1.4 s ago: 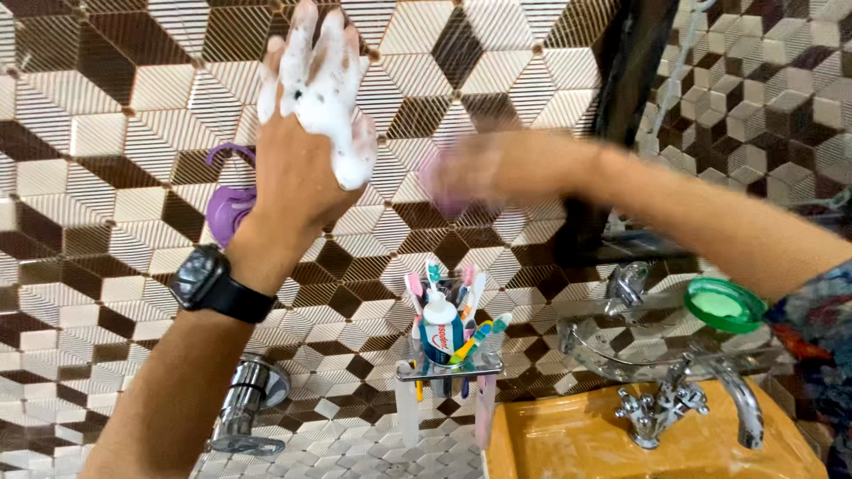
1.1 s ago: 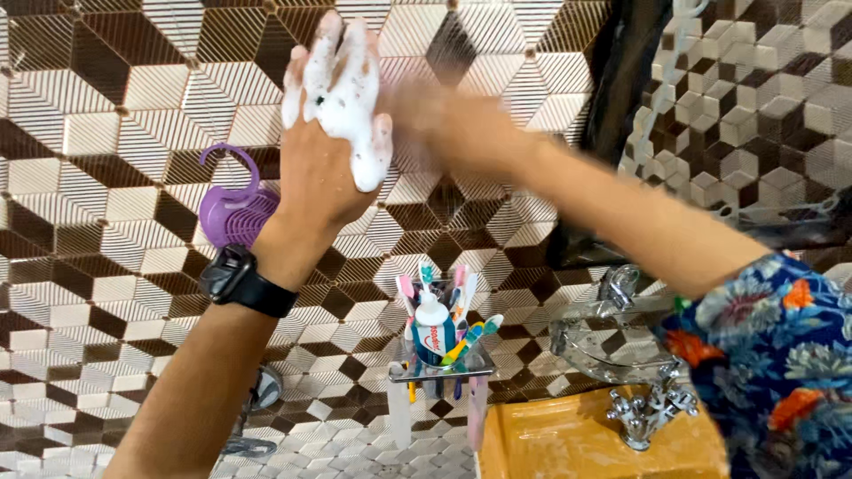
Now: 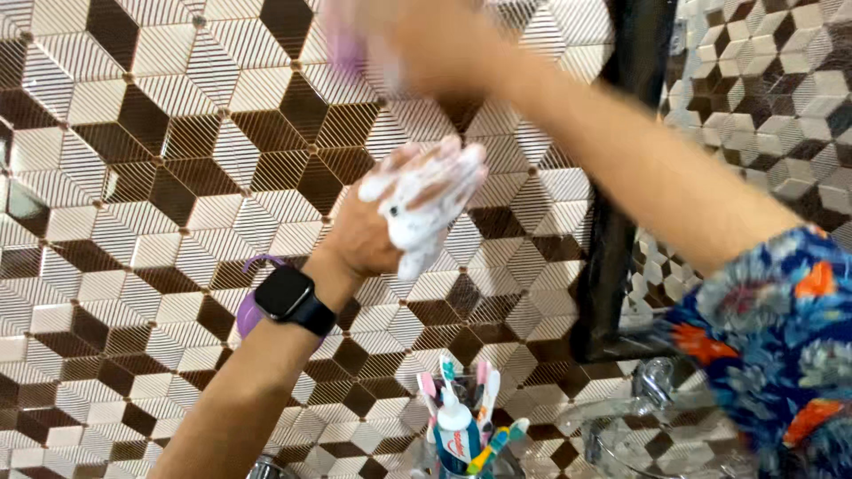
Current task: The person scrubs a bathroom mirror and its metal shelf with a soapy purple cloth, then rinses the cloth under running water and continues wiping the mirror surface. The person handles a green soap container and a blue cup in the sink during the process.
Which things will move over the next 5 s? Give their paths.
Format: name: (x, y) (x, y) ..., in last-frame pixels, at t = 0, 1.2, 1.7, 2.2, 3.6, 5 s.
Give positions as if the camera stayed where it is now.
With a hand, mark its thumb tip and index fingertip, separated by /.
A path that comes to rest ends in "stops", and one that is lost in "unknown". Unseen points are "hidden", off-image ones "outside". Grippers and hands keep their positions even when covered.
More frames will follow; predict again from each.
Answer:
purple cloth: (346, 43) (817, 293) (816, 355) (809, 358) (722, 415) (546, 353)
green soap dish with soap: (731, 396) (731, 396) (729, 399) (717, 393) (728, 408) outside
left hand: (444, 226)/(472, 175) (662, 423)/(666, 368) (738, 437)/(719, 399) (727, 425)/(689, 360) (736, 451)/(701, 347) outside
right hand: (386, 49)/(388, 48) (819, 292)/(784, 270) (843, 376)/(811, 372) (843, 373)/(811, 368) (718, 424)/(678, 399) (595, 367)/(549, 376)

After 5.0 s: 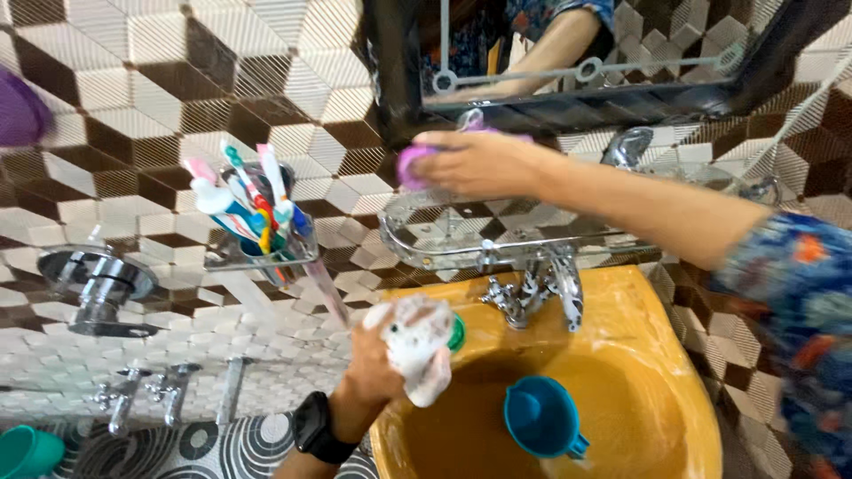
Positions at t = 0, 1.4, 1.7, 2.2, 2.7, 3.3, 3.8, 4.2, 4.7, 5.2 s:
purple cloth: (421, 165) (656, 222) (595, 243) (570, 215) (658, 228) (627, 234) (616, 235) (612, 172) (629, 197) (592, 248)
green soap dish with soap: (451, 333) (484, 347) stops
left hand: (437, 357)/(446, 324) (545, 239)/(533, 226) (581, 242)/(562, 246) (578, 238)/(560, 249) (572, 231)/(546, 257) (645, 251)/(605, 211) (639, 249)/(604, 236) (646, 182)/(629, 133) (603, 184)/(616, 163) (570, 212)/(563, 191)
right hand: (467, 174)/(425, 188) (637, 204)/(633, 203) (592, 217)/(598, 204) (593, 212)/(605, 198) (635, 177)/(684, 158) (622, 189)/(651, 180) (628, 201)/(629, 195) (647, 156)/(606, 155) (648, 221)/(679, 156) (637, 196)/(620, 163)

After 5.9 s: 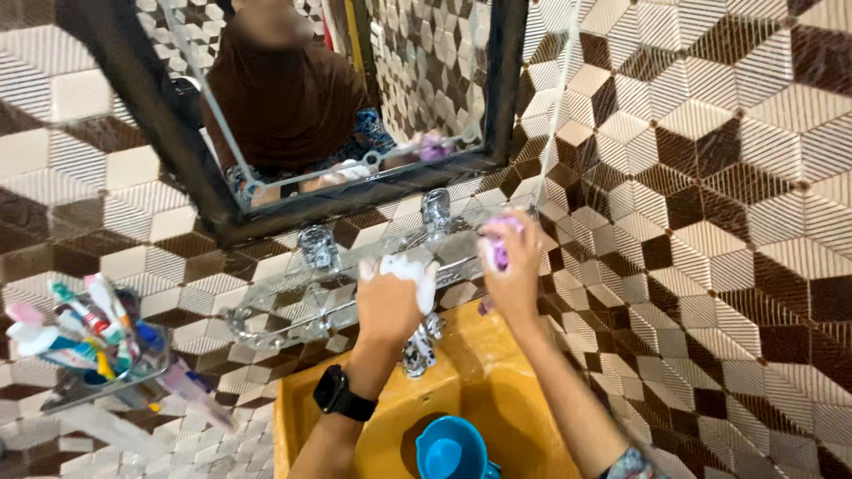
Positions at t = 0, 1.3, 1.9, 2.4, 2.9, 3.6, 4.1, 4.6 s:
purple cloth: (499, 246) (568, 213) (537, 228) (517, 256) (514, 263) (454, 284) (465, 267) (375, 295)
left hand: (434, 270)/(419, 280) (432, 263)/(410, 280) (431, 264)/(410, 284) (432, 263)/(410, 283) (421, 288)/(415, 257) (362, 344)/(356, 300) (358, 347)/(356, 306) (307, 344)/(295, 316)
right hand: (500, 234)/(494, 219) (586, 191)/(586, 196) (530, 251)/(539, 223) (510, 261)/(512, 246) (516, 270)/(512, 253) (454, 296)/(446, 277) (450, 298)/(451, 276) (368, 329)/(348, 313)

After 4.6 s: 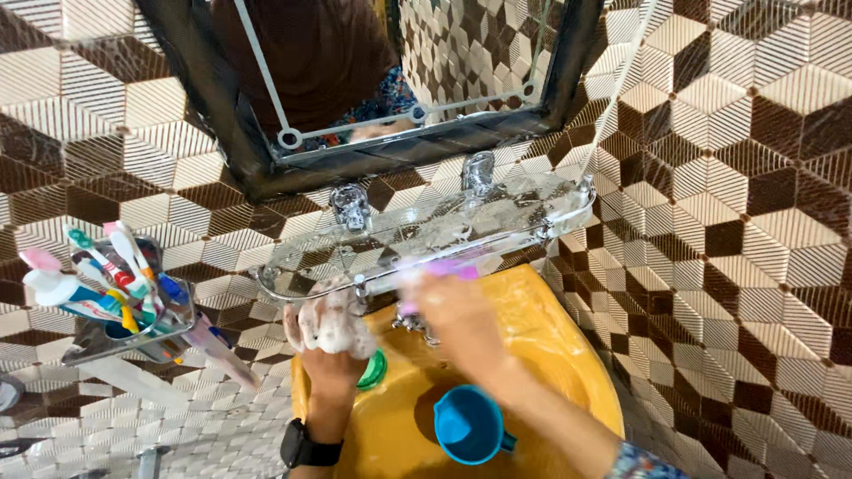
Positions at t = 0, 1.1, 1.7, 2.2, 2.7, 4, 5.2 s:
purple cloth: (434, 274) (421, 281) (401, 359) (431, 346) (407, 220) (382, 268) (303, 281)
left hand: (353, 319)/(343, 290) (371, 342)/(353, 296) (373, 327)/(378, 308) (425, 340)/(434, 298) (315, 274)/(308, 240) (284, 271)/(296, 237) (190, 346)/(224, 290)
right hand: (424, 310)/(405, 292) (408, 309)/(392, 281) (448, 383)/(429, 321) (472, 343)/(432, 315) (405, 241)/(393, 207) (390, 263)/(372, 273) (316, 294)/(316, 268)

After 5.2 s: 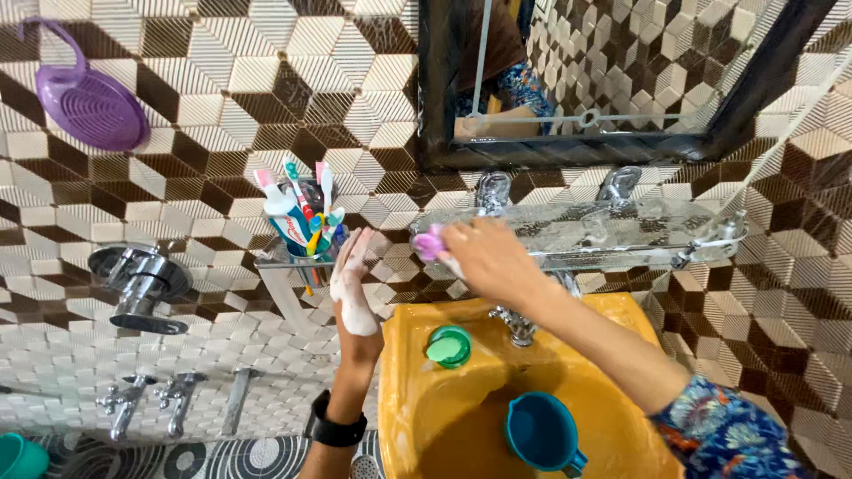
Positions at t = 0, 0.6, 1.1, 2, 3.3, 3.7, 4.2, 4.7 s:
purple cloth: (431, 245) (451, 215) (417, 302) (460, 267) (483, 305) (524, 354) (532, 254) (427, 216)
left hand: (346, 273)/(369, 235) (371, 288)/(380, 248) (409, 295)/(395, 279) (447, 295)/(437, 275) (496, 358)/(491, 338) (539, 348)/(534, 346) (534, 365)/(543, 300) (332, 336)/(336, 254)
right hand: (441, 259)/(444, 236) (454, 222)/(454, 215) (433, 345)/(434, 293) (501, 367)/(488, 355) (542, 352)/(529, 333) (539, 348)/(495, 330) (529, 241)/(527, 227) (437, 220)/(409, 219)

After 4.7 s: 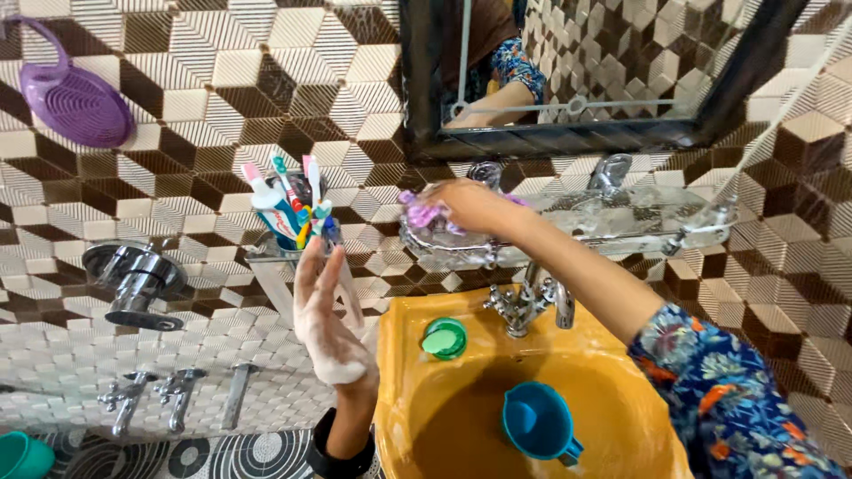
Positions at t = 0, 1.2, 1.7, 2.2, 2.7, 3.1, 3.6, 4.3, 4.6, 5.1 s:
purple cloth: (429, 212) (544, 227) (616, 237) (526, 206) (579, 184) (508, 210) (552, 188) (518, 210) (554, 196) (582, 181)
left hand: (332, 330)/(337, 250) (519, 224)/(521, 207) (554, 215)/(515, 199) (604, 285)/(571, 225) (614, 189)/(566, 148) (504, 186)/(500, 189) (567, 159)/(567, 150) (538, 176)/(537, 171) (549, 151)/(544, 140) (545, 160)/(557, 160)
right hand: (439, 216)/(412, 216) (537, 246)/(512, 235) (600, 230)/(587, 215) (534, 190)/(539, 189) (581, 195)/(563, 187) (580, 214)/(566, 215) (575, 164)/(532, 166) (526, 213)/(530, 212) (575, 179)/(561, 181) (595, 214)/(609, 173)

